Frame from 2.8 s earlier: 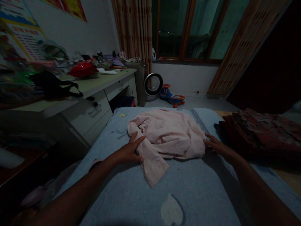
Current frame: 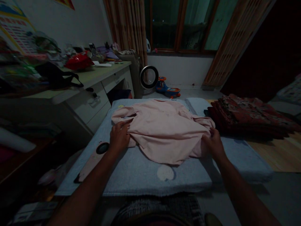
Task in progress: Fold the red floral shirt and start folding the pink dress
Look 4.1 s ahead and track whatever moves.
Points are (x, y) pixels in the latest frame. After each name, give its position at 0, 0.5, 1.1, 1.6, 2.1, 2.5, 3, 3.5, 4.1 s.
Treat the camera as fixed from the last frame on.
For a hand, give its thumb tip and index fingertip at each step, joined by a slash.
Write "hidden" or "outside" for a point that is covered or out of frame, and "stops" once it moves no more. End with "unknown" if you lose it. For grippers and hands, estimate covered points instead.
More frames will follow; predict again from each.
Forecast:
pink long-sleeved dress: (164, 129) (164, 126) (165, 123) (163, 120) (163, 120) (164, 129) (165, 130) (166, 134) (167, 138)
left hand: (129, 134)/(131, 127) (139, 146)/(144, 143) (149, 117)/(152, 108) (153, 139)/(157, 137) (152, 131)/(155, 131) (147, 140)/(151, 138) (141, 151)/(147, 149) (153, 157)/(154, 156) (153, 164)/(156, 159)
right hand: (202, 134)/(206, 128) (182, 152)/(178, 152) (190, 116)/(187, 114) (177, 139)/(175, 136) (178, 137)/(174, 137) (179, 150)/(175, 147) (166, 170)/(164, 170) (165, 173)/(164, 175) (177, 161)/(176, 162)

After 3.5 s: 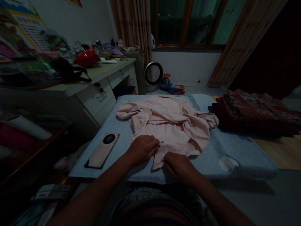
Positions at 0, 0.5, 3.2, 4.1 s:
left hand: (155, 147)/(157, 147) (155, 154)/(158, 150) unknown
right hand: (167, 163)/(165, 165) (178, 153)/(177, 154) (184, 108)/(186, 102) unknown

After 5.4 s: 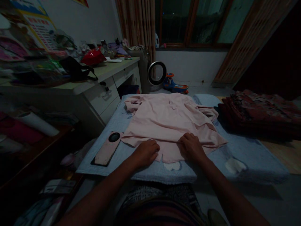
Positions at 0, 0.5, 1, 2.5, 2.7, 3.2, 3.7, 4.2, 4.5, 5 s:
left hand: (154, 153)/(158, 151) (155, 158)/(159, 156) (161, 151)/(163, 149) (152, 137)/(155, 134) (151, 132)/(154, 132) (148, 132)/(149, 129) (149, 142)/(151, 140) (141, 150)/(145, 152) (139, 151)/(140, 153) (153, 160)/(159, 160)
right hand: (182, 142)/(181, 142) (177, 143)/(175, 143) (167, 161)/(167, 162) (186, 137)/(184, 137) (186, 135)/(185, 136) (192, 137)/(191, 137) (195, 139)/(192, 140) (205, 159)/(200, 157) (203, 159)/(199, 160) (201, 158)/(198, 159)

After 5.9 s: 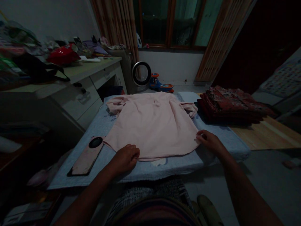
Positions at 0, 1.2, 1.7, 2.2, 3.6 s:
left hand: (132, 159)/(136, 159) (155, 157)/(157, 157) (155, 152)/(160, 152) (118, 132)/(116, 124) (129, 133)/(130, 132)
right hand: (198, 137)/(197, 135) (203, 138)/(196, 134) (194, 134)/(194, 131) (193, 129)/(194, 124) (158, 139)/(159, 131)

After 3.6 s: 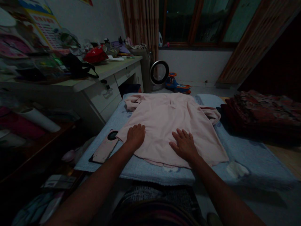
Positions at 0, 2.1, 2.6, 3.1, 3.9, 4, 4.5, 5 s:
pink long-sleeved dress: (168, 128) (165, 132) (164, 134) (165, 133) (166, 132) stops
left hand: (144, 132)/(144, 130) (138, 104)/(128, 101) (135, 99)/(125, 95) (144, 103)/(146, 102) (153, 111)/(151, 107) (152, 109)/(150, 106) (143, 105)/(143, 103) (139, 111)/(138, 110)
right hand: (171, 143)/(173, 133) (192, 117)/(192, 117) (192, 118)/(192, 118) (192, 118)/(192, 117) (196, 117)/(196, 115) (199, 114)/(198, 113) (198, 112)/(199, 111) (202, 116)/(202, 116)

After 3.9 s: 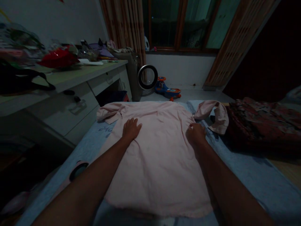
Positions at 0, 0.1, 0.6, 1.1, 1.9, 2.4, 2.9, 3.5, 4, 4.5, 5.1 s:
left hand: (141, 125)/(138, 120) (139, 123)/(136, 118) (126, 119)/(127, 116) (122, 126)/(121, 125) (117, 134)/(120, 133) (137, 164)/(141, 164) (164, 216)/(165, 196) (158, 215)/(158, 214) (157, 224)/(159, 223) (150, 186)/(152, 177) (136, 174)/(136, 163)
right hand: (190, 128)/(190, 126) (193, 125)/(192, 124) (192, 122)/(193, 121) (197, 128)/(197, 128) (202, 135)/(203, 133) (207, 142)/(209, 138) (217, 156)/(219, 151) (226, 174)/(223, 169) (191, 172)/(190, 161) (203, 176)/(205, 166) (194, 178)/(192, 165)

